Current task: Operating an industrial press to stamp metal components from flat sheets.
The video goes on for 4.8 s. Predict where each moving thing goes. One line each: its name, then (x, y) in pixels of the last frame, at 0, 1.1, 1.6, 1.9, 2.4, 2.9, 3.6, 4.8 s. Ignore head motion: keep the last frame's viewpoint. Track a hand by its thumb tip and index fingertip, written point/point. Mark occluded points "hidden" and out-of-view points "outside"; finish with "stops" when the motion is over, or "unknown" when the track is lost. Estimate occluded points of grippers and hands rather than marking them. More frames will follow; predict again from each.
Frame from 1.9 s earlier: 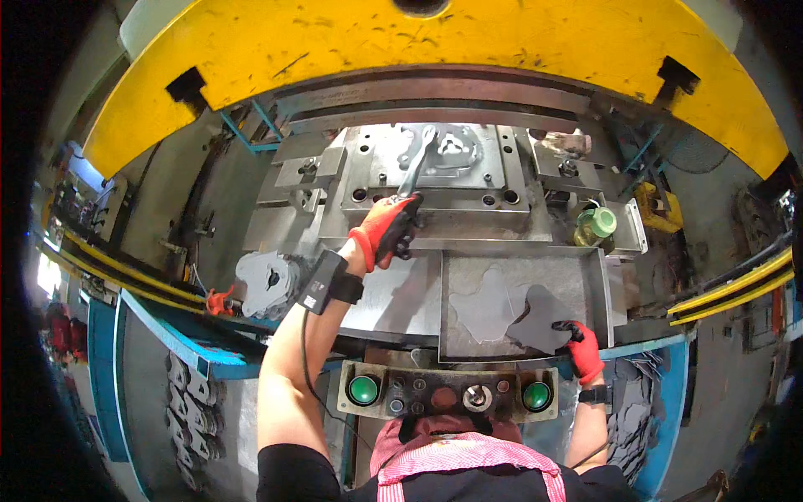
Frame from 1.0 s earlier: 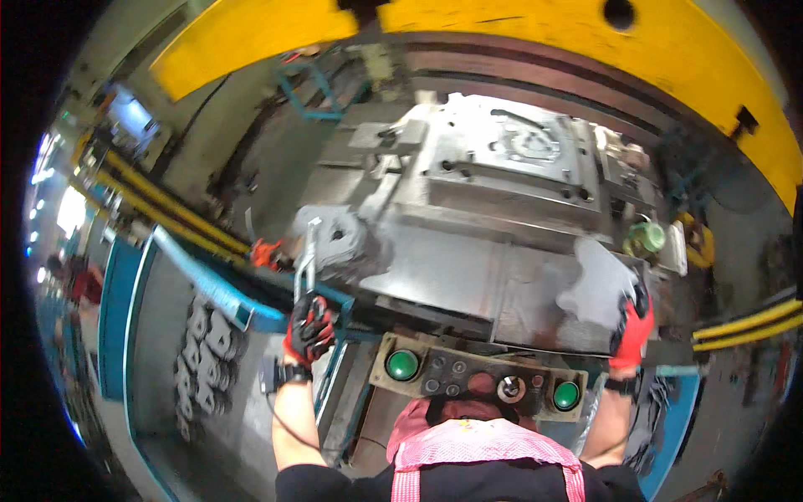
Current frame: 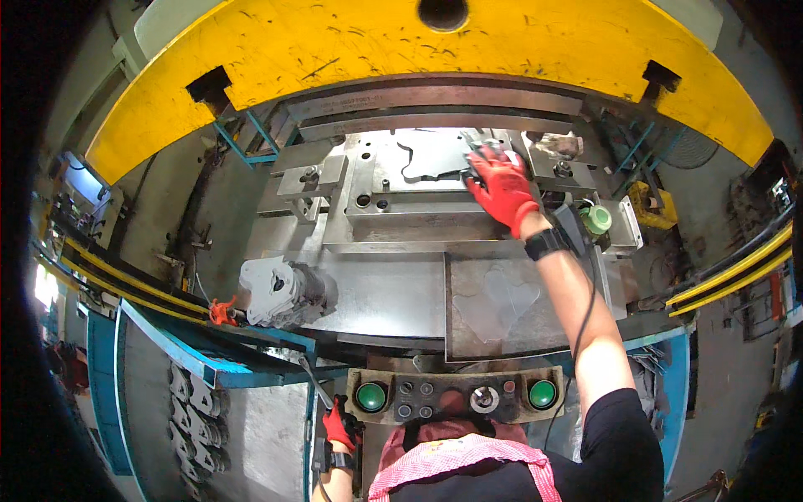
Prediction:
red-handled metal tongs: (321, 392) (320, 402) (314, 414) (313, 420) (316, 409) (315, 409) (336, 381) (340, 376)
left hand: (337, 400)/(345, 401) (330, 408)/(340, 408) (329, 424)/(339, 425) (329, 431)/(340, 436) (329, 422)/(337, 424) (331, 417)/(338, 421) (354, 394)/(350, 393) (365, 395)/(354, 389)
right hand: (469, 182)/(471, 156) (429, 159)/(441, 138) (430, 156)/(439, 136) (420, 156)/(427, 136) (403, 155)/(439, 138) (446, 130)/(454, 133) (516, 205)/(529, 177) (542, 390)/(555, 376)

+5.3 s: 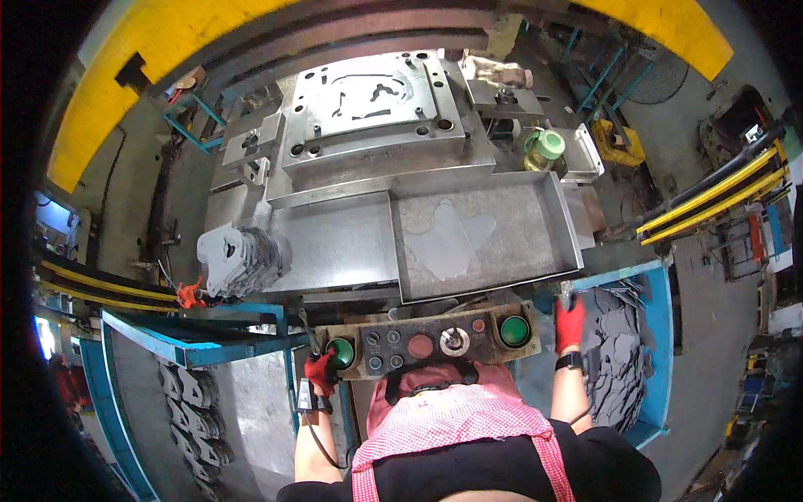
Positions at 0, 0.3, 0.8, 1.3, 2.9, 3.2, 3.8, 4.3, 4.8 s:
red-handled metal tongs: (312, 341) (301, 355) (301, 360) (328, 180) (221, 307) (258, 362) (316, 341) stops
flat lobed metal plate: (448, 240) (448, 240) (435, 235) (434, 229) (394, 90) (373, 99) stops
left hand: (333, 350)/(329, 354) (324, 364)/(321, 372) (332, 382)/(319, 374) (337, 215)/(340, 231) (237, 335)/(258, 344) (277, 386)/(296, 396) (336, 350)/(329, 349) (340, 358)/(332, 357) (338, 355)/(328, 350)
right hand: (555, 300)/(566, 291) (452, 270)/(486, 259) (446, 230)/(454, 234) (448, 233)/(467, 221) (430, 74)/(431, 71) (393, 83)/(408, 76) (581, 297)/(598, 290) (521, 330)/(526, 317) (518, 327)/(527, 316)

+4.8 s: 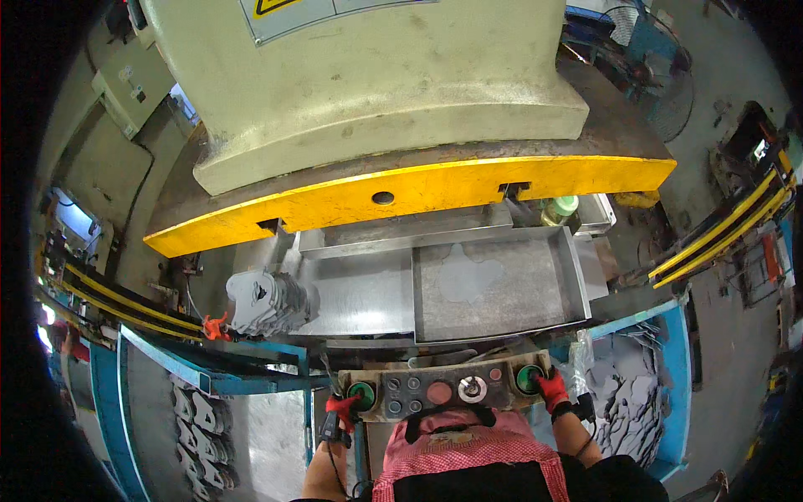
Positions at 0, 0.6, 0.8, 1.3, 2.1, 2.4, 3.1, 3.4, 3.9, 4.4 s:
red-handled metal tongs: (333, 380) (333, 385) (325, 391) (333, 329) (327, 197) (246, 324) (251, 349) (279, 399) (312, 393) (316, 417)
flat lobed metal plate: (396, 159) (396, 159) (396, 159) (396, 159) (349, 158) (247, 274) (254, 297) stops
flat lobed metal plate: (468, 274) (468, 274) (470, 272) (467, 281) (483, 297) (466, 299) (406, 154) (399, 161) (394, 158) (392, 159)
left hand: (357, 398)/(347, 393) (354, 396)/(348, 400) (349, 409)/(342, 415) (361, 371)/(342, 354) (338, 236)/(345, 254) (260, 354)/(269, 362) (262, 382)/(283, 390) (297, 424)/(314, 432) (326, 406)/(337, 405) (332, 428)/(340, 426)
right hand: (534, 375)/(543, 364) (498, 310)/(500, 271) (464, 306)/(457, 260) (476, 290)/(455, 267) (517, 302)/(499, 281) (512, 294)/(496, 277) (432, 126)/(439, 124) (419, 150)/(429, 140) (389, 174)/(391, 154) (390, 174)/(399, 158)

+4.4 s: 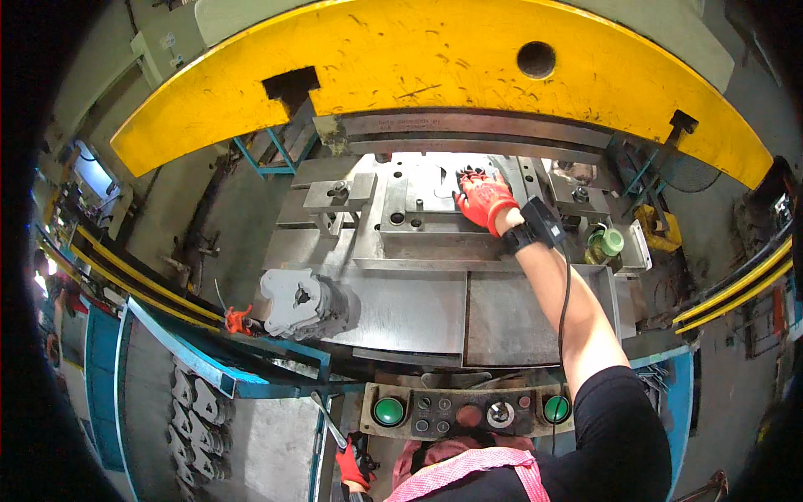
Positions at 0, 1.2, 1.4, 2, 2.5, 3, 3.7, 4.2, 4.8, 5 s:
red-handled metal tongs: (333, 425) (347, 393) (341, 402) (351, 400) (361, 393) (355, 392) (356, 390) (373, 357) (456, 194) (406, 232)
flat lobed metal plate: (467, 179) (471, 177) (463, 175) (467, 177) (467, 177) (467, 177) (467, 177) (467, 177) (464, 173) (414, 188)
left hand: (349, 438)/(356, 437) (366, 409)/(363, 410) (362, 417)/(360, 416) (367, 416)/(365, 415) (386, 409)/(379, 413) (381, 410)/(370, 402) (380, 407)/(373, 403) (387, 390)/(392, 392) (470, 215)/(465, 234) (417, 268)/(421, 285)
right hand: (459, 193)/(467, 178) (559, 248)/(569, 220) (460, 181)/(470, 159) (595, 286)/(603, 260) (562, 402)/(567, 392) (554, 407)/(566, 391) (556, 404)/(566, 390) (596, 382)/(595, 378) (600, 394)/(599, 389) (607, 388)/(605, 381)

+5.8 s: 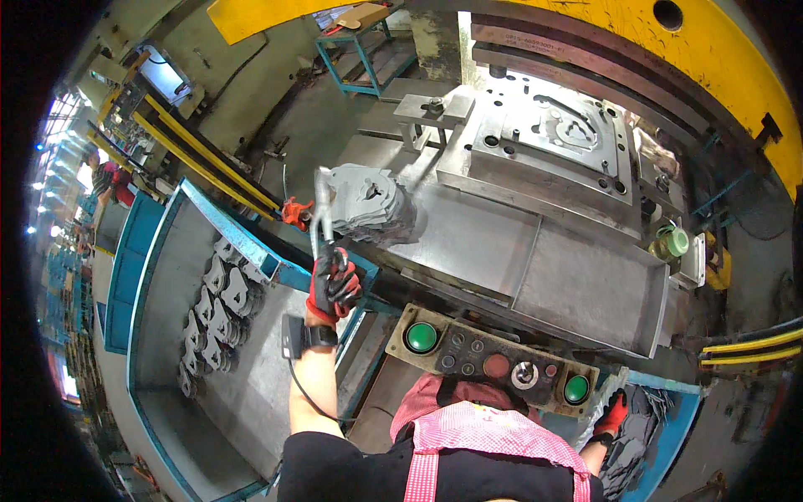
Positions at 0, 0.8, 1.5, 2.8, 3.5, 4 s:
red-handled metal tongs: (321, 223) (449, 262) stops
left hand: (326, 249)/(340, 261) (413, 272)/(389, 260) (372, 232)/(360, 225) (554, 408)/(568, 383) (600, 459)/(591, 459) (610, 465)/(605, 464)
right hand: (620, 395)/(619, 390) (614, 408)/(613, 402) (604, 397)/(605, 393) (501, 496)/(501, 497) outside/(561, 499) outside

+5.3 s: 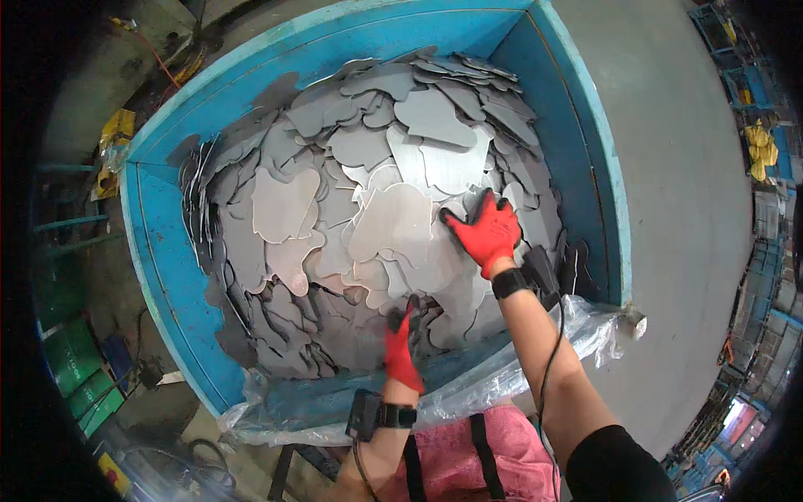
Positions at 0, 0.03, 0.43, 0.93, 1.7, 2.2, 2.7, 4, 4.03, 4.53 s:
bunch of flat metal blanks: (433, 264) (434, 264) (432, 275) (440, 276) (409, 319) outside outside hidden hidden hidden
left hand: (412, 294)/(388, 284) (417, 299)/(403, 289) (391, 284)/(411, 283) (415, 291)/(411, 287) (404, 347)/(392, 334) outside outside (261, 435)/(236, 412) (262, 412)/(247, 388) (259, 259)/(265, 266)
right hand: (449, 222)/(495, 193) (447, 221)/(494, 191) (428, 239)/(451, 238) (450, 239)/(493, 205) (447, 323)/(448, 293) outside/(255, 493) outside (351, 345)/(349, 322) (345, 334)/(345, 312) (288, 252)/(307, 260)

